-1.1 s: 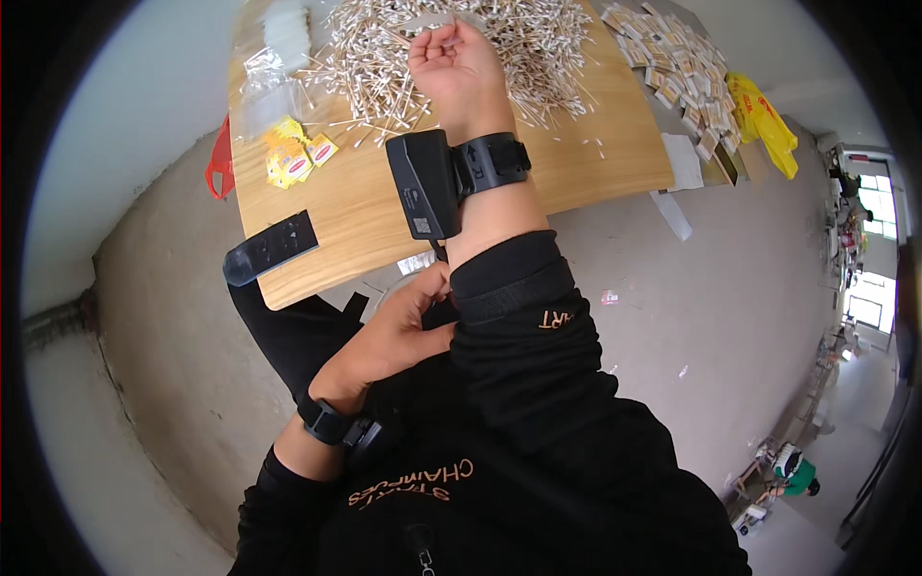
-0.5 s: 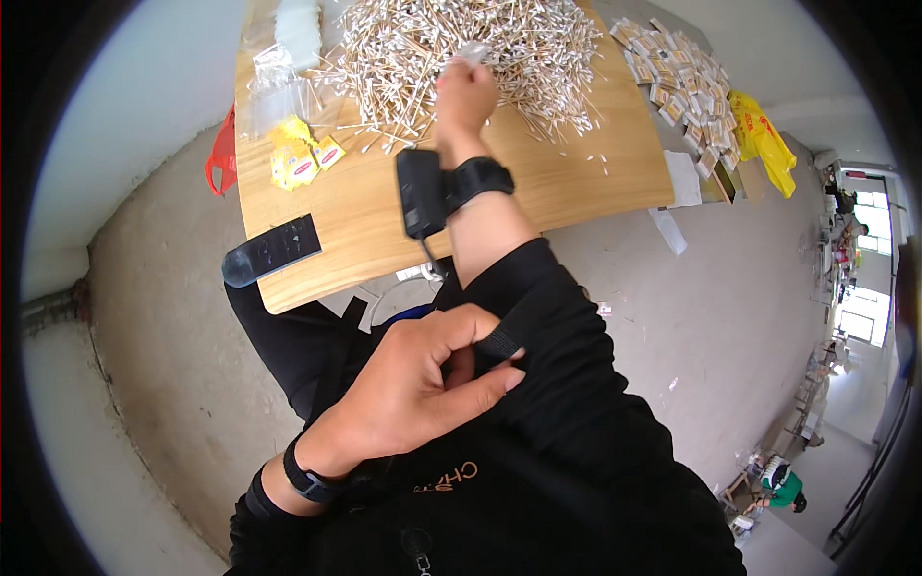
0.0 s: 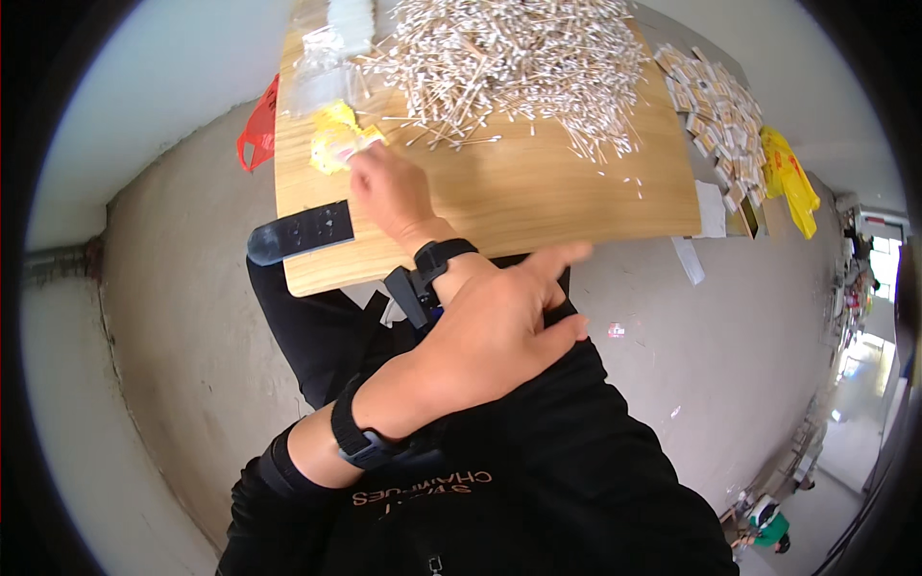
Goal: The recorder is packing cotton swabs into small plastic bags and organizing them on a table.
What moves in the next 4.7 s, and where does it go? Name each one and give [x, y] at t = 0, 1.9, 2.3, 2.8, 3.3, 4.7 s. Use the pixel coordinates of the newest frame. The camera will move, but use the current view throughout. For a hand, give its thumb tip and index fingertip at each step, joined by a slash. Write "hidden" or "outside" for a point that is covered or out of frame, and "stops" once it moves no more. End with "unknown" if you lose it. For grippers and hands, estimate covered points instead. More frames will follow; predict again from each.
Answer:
small clear plastic bag: [350, 150] [346, 227] [344, 232] [336, 238] [344, 243] [340, 280]
left hand: [567, 329]/[566, 257] [366, 249]/[361, 248] [375, 251]/[368, 247] [368, 255]/[368, 252] [348, 259]/[345, 269] [358, 297]/[339, 242]
right hand: [361, 167]/[362, 165] [367, 233]/[369, 234] [373, 232]/[376, 234] [366, 240]/[369, 242] [376, 237]/[381, 229] [350, 277]/[346, 257]

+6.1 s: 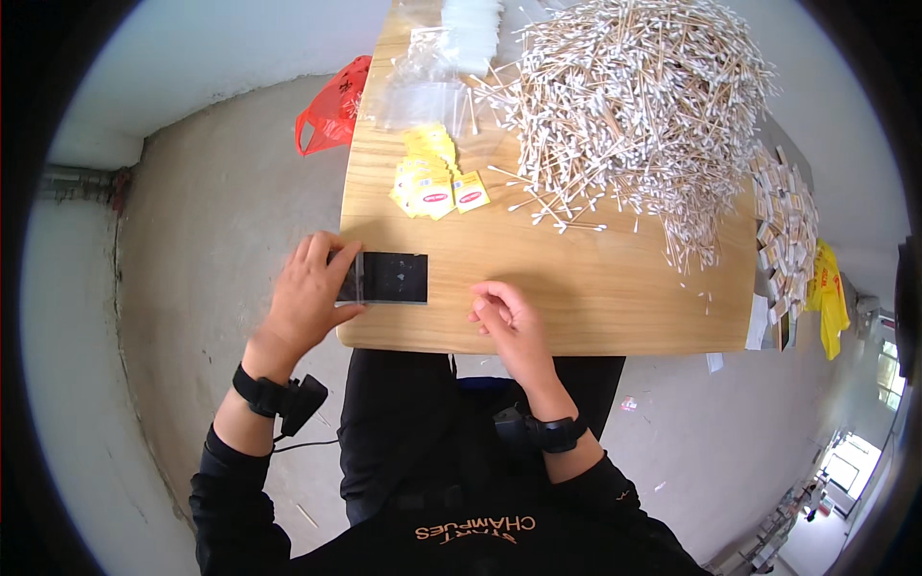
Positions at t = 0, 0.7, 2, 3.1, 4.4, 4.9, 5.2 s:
small clear plastic bag: [347, 276] [323, 272] stops
bunch of yellow label cards: [434, 176] [430, 160] [439, 163] [443, 190] [419, 206] [427, 207] [402, 212]
left hand: [353, 309]/[357, 245] [441, 241]/[415, 172] [463, 211]/[434, 156] [452, 228]/[429, 156] [431, 271]/[418, 227] [394, 222]/[385, 187] [384, 227]/[381, 201]
right hand: [479, 304]/[475, 291] [433, 212]/[435, 200] [458, 159]/[453, 144] [467, 169]/[463, 147] [441, 215]/[451, 179] [442, 227]/[451, 208] [419, 218]/[422, 208]

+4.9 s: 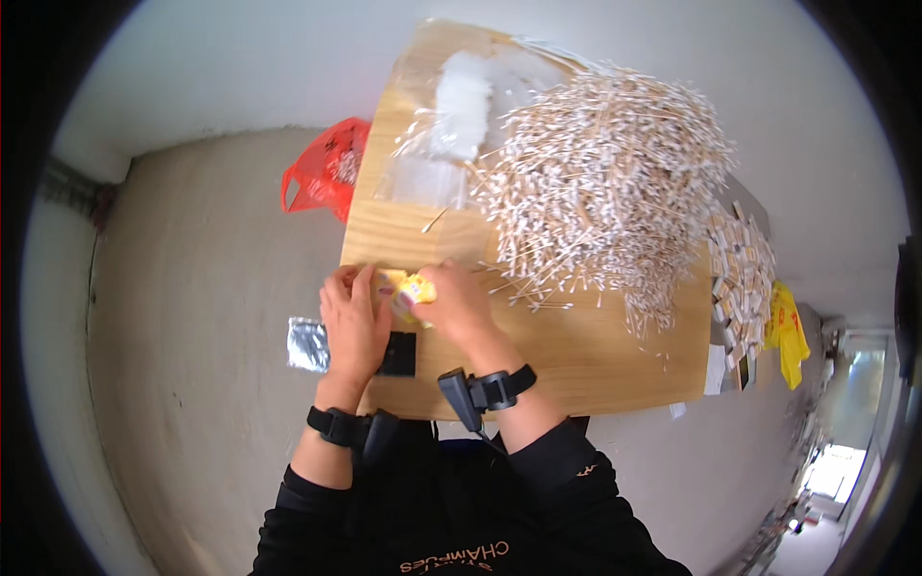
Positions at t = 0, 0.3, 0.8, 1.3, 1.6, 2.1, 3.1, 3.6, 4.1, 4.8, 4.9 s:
bunch of yellow label cards: [408, 289] [383, 293] [372, 276] [371, 287] [392, 297] [435, 321] [480, 323] [478, 323] [461, 327] [416, 293] [410, 290]
left hand: [377, 302]/[370, 269] [367, 306]/[364, 280] [362, 289]/[355, 269] [342, 292]/[340, 282] [360, 298]/[357, 295] [407, 322]/[416, 319] [421, 313]/[407, 289] [426, 312]/[412, 294] [441, 333]/[432, 310] [410, 312]/[401, 288] [405, 307]/[396, 282]
right hand: [420, 306]/[428, 289] [401, 299]/[404, 291] [378, 300]/[386, 280] [390, 301]/[390, 282] [400, 304]/[405, 285] [439, 322]/[442, 302] [482, 317]/[481, 302] [479, 320]/[478, 304] [469, 320]/[462, 306] [423, 299]/[428, 276] [416, 297]/[419, 275]

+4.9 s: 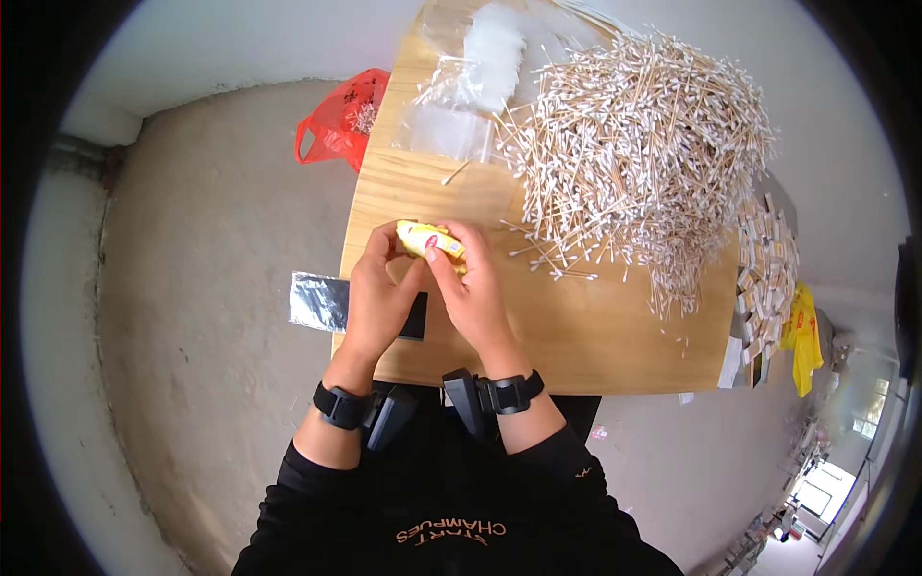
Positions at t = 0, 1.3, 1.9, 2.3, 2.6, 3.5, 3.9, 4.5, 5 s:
bunch of yellow label cards: [431, 242] [421, 250] [418, 248] [414, 248] [420, 246] [412, 250] [409, 247] [415, 236] [429, 179]
left hand: [424, 260]/[416, 233] [416, 267]/[406, 221] [415, 268]/[410, 222] [416, 268]/[410, 223] [417, 267]/[410, 223] [411, 269]/[409, 230] [410, 268]/[406, 226] [403, 250]/[405, 226] [410, 184]/[412, 163]
right hand: [437, 251]/[442, 227] [422, 253]/[431, 222] [452, 235]/[427, 218] [437, 239]/[432, 223] [454, 237]/[445, 216] [440, 232]/[429, 213] [469, 238]/[441, 211] [498, 263]/[474, 236] [555, 316]/[544, 295]

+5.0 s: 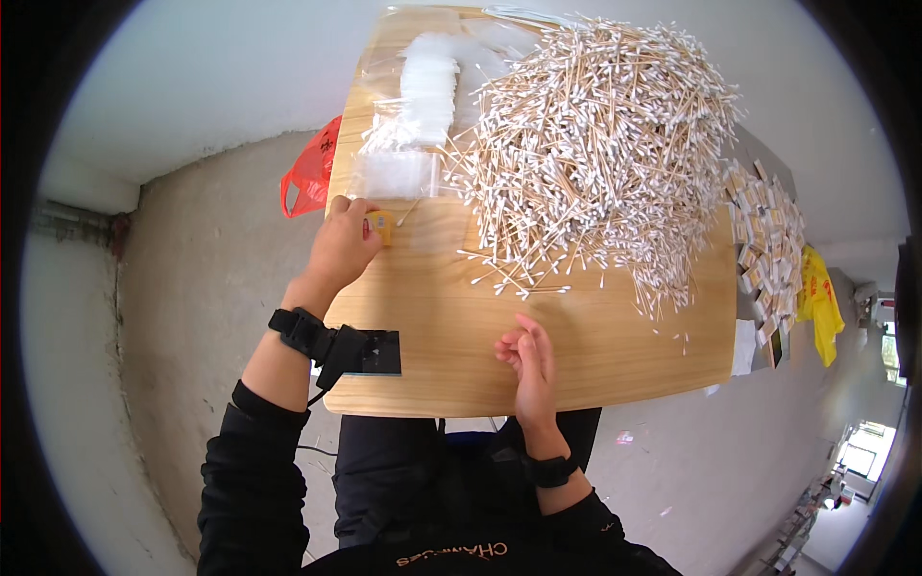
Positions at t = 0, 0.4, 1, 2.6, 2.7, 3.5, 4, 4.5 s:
small clear plastic bag: [436, 226] [436, 226] [436, 226] [454, 236] [423, 174] [396, 174] stops
left hand: [371, 231]/[371, 211] [392, 257]/[388, 212] [528, 300]/[526, 234] [439, 238]/[428, 231] [415, 192]/[399, 188] [448, 277]/[427, 236] [517, 319]/[509, 247] [559, 293]/[564, 233]
right hand: [526, 336]/[516, 317] [526, 326]/[540, 300] [545, 296]/[566, 259] [549, 304]/[552, 285] [545, 305]/[549, 286] [544, 306]/[546, 288] [542, 267]/[584, 236] [592, 261]/[597, 248]

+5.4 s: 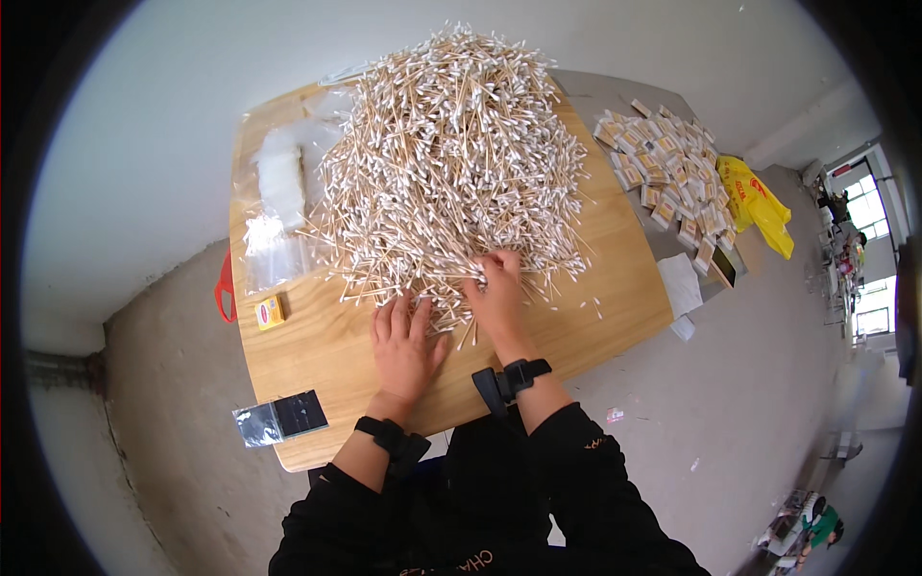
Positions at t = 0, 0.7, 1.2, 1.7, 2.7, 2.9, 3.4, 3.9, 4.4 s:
heap of cotton swabs: [449, 166] [454, 165] [453, 171] [453, 179] [450, 179] [453, 181] [450, 186] stops
left hand: [441, 339]/[429, 299] [434, 319]/[409, 267] [429, 323]/[404, 280] [430, 363]/[415, 318] [440, 345]/[395, 296] unknown
right hand: [471, 278]/[476, 262] [415, 252]/[427, 211] [444, 302]/[452, 270] [451, 320]/[458, 292] [475, 300]/[483, 272] [476, 301]/[487, 274] [440, 341]/[438, 317] [429, 345]/[429, 323] [457, 325]/[453, 300]

